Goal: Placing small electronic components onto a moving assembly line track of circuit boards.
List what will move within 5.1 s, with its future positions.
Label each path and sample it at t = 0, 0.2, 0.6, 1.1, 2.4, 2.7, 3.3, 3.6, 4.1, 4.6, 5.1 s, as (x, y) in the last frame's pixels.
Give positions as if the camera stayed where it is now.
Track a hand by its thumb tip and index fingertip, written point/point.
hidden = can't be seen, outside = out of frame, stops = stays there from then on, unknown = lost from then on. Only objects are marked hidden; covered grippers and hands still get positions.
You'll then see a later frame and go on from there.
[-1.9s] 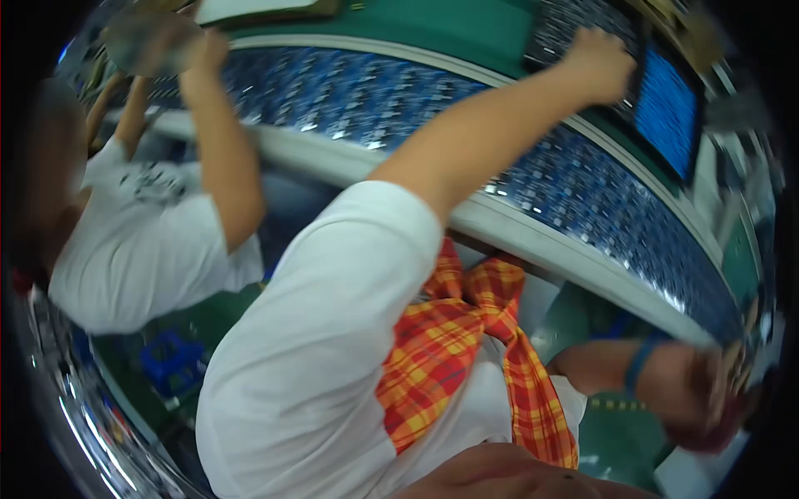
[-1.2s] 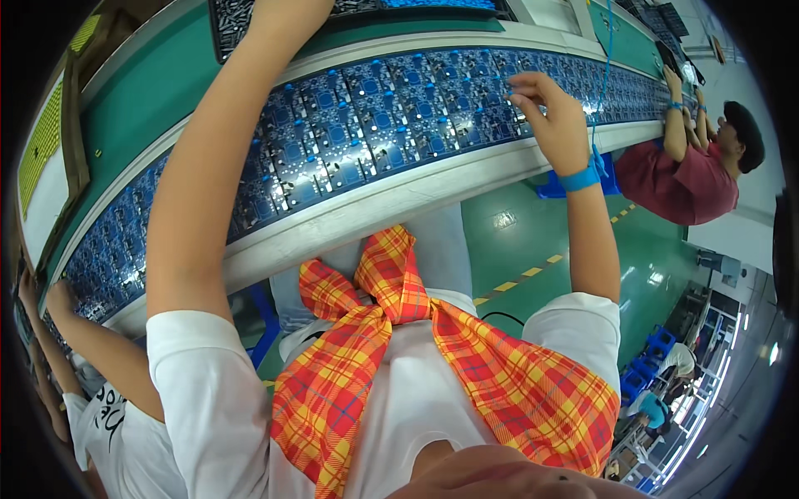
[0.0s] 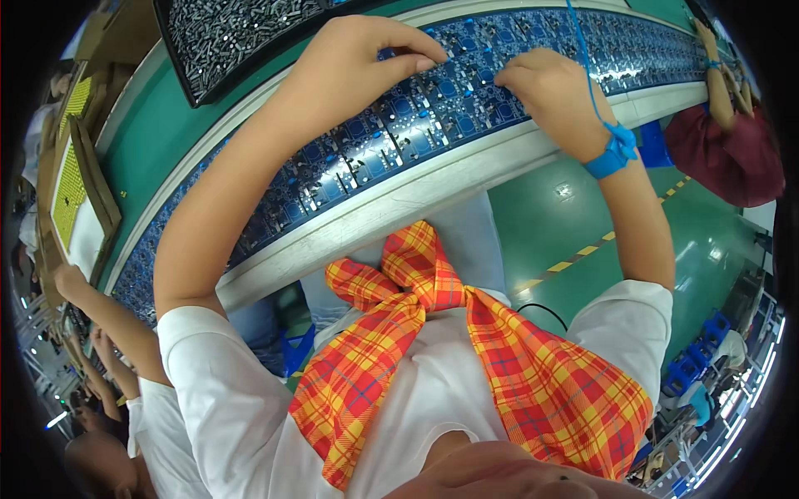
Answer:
small black capacitor: (442, 62) (437, 63) (486, 122) (485, 120) hidden hidden hidden hidden hidden hidden hidden
left hand: (425, 66)/(434, 54) (427, 66)/(436, 53) (479, 115)/(491, 113) (476, 114)/(487, 117) outside outside outside (444, 23)/(447, 17) (478, 46)/(481, 36) (467, 38)/(474, 32) (477, 38)/(485, 37)
right hand: (515, 85)/(504, 77) (516, 40)/(504, 32) outside outside (508, 1)/outside (514, 20)/(513, 15) (510, 17)/(508, 14) outside outside outside outside

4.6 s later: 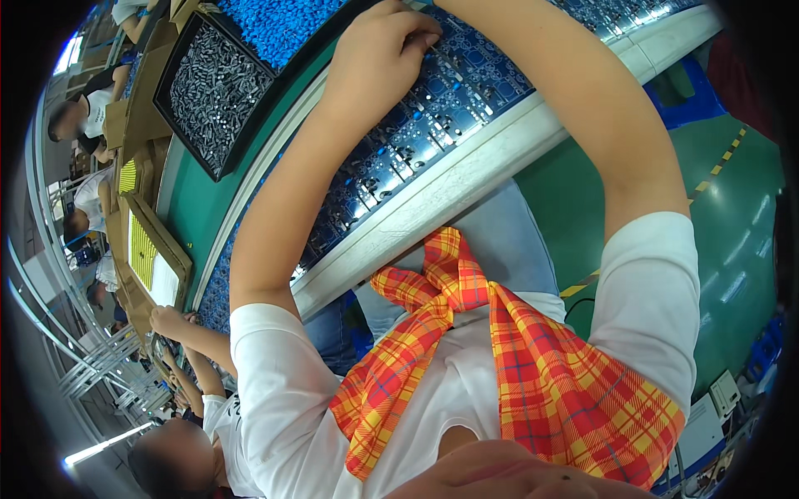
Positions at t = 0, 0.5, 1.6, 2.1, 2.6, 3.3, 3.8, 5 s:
left hand: (427, 37)/(432, 27) (431, 35)/(440, 29) (235, 80)/(216, 70) (226, 81)/(224, 74) (290, 62)/(300, 50) (434, 72)/(447, 60) (442, 62)/(448, 55) (410, 54)/(424, 34)
right hand: outside outside (493, 11)/(484, 4) (494, 14)/(484, 11) (484, 24)/(471, 18) (319, 10)/(316, 4) (318, 4)/(320, 5) outside

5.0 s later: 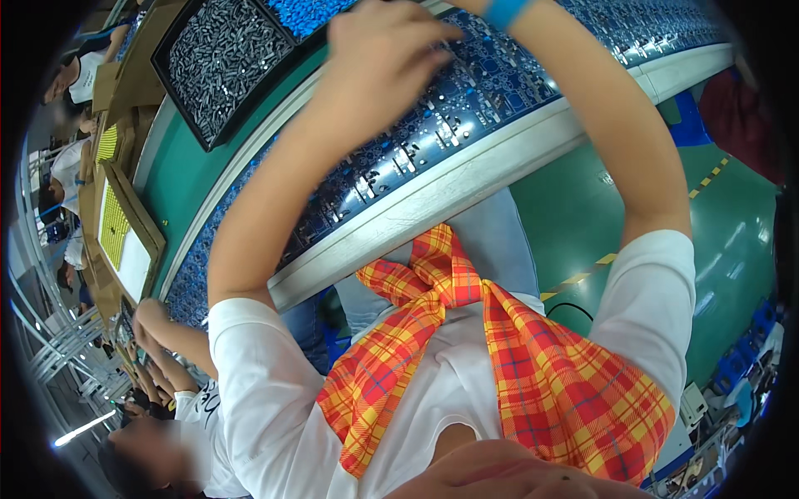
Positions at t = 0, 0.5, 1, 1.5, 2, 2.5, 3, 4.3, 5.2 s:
small black capacitor: hidden hidden hidden (451, 60) (491, 102) hidden hidden hidden hidden
left hand: (435, 46)/(452, 30) (235, 47)/(229, 37) (247, 40)/(246, 27) (434, 66)/(442, 53) (480, 98)/(486, 89) (480, 106)/(485, 104) (481, 108)/(486, 106) (302, 17)/outside (241, 34)/(238, 31)
right hand: outside (526, 66)/(514, 59) (528, 65)/(519, 60) outside outside outside outside outside outside

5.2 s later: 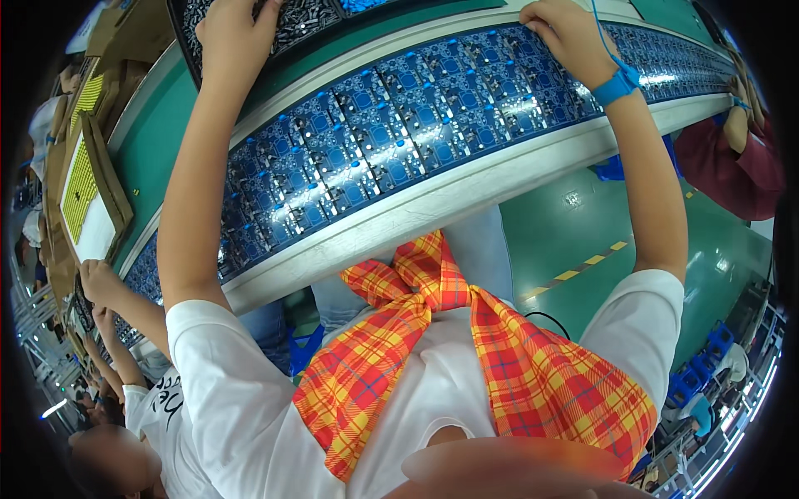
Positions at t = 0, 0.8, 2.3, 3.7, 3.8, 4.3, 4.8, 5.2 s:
small black capacitor: hidden hidden hidden (459, 58) (486, 63) (502, 70) hidden hidden
left hand: outside (490, 59)/(495, 44) (428, 4)/outside (441, 53)/(443, 40) (474, 61)/(473, 49) (496, 69)/(497, 61) (500, 76)/(506, 72) (503, 76)/(507, 72)
right hand: (518, 20)/(517, 17) outside outside (537, 42)/(535, 35) (551, 13)/(548, 7) outside outside outside

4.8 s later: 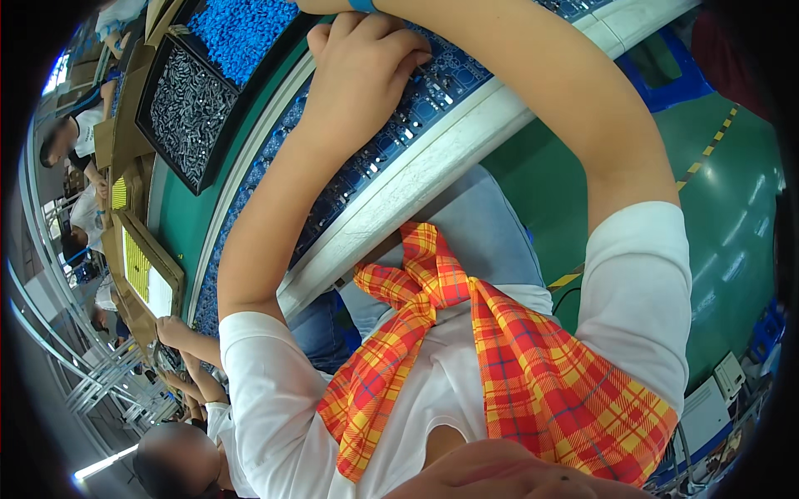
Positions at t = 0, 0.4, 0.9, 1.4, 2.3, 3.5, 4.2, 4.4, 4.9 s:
small black capacitor: hidden hidden hidden hidden (381, 65) (442, 89) hidden hidden hidden
left hand: (415, 56)/(420, 48) (417, 54)/(421, 47) (258, 40)/(252, 24) (211, 87)/(203, 81) (377, 76)/(385, 60) (426, 90)/(436, 80) (449, 93)/(461, 91) (443, 104)/(462, 91) (195, 101)/(188, 87)
right hand: outside outside outside (475, 34)/(466, 30) outside (274, 8)/(274, 8) outside outside outside

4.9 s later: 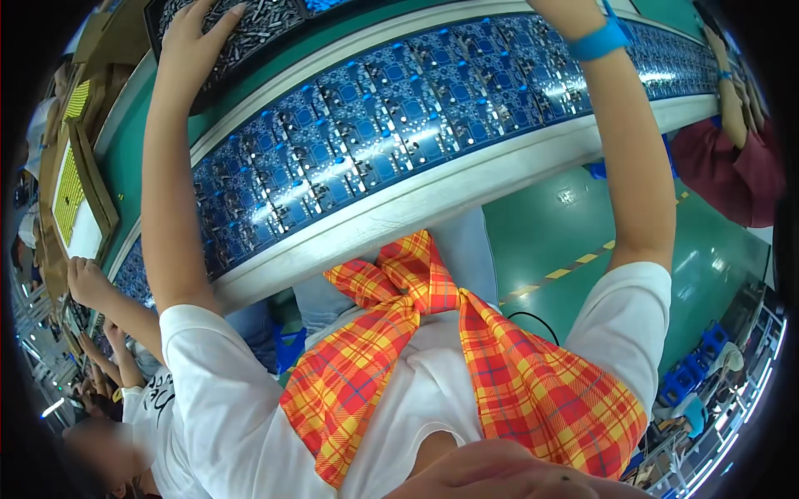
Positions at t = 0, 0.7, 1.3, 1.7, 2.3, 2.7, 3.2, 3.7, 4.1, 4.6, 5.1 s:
small black capacitor: hidden hidden (425, 35) (479, 41) hidden hidden hidden hidden hidden hidden hidden
small black capacitor: hidden hidden hidden hidden hidden hidden hidden hidden hidden (450, 41) (488, 55)
left hand: (225, 7)/outside outside (419, 33)/(422, 21) (487, 42)/(498, 31) (513, 36)/(536, 30) (501, 36)/(531, 32) (483, 41)/(499, 33) (233, 15)/(236, 2) (238, 8)/(242, 0) (439, 39)/(447, 30) (482, 54)/(485, 46)
right hand: outside (546, 19)/(539, 7) (537, 19)/(533, 15) (539, 9)/(534, 5) outside outside outside (551, 39)/(542, 28) (550, 45)/(542, 36) (547, 47)/(541, 38) (537, 46)/(531, 40)

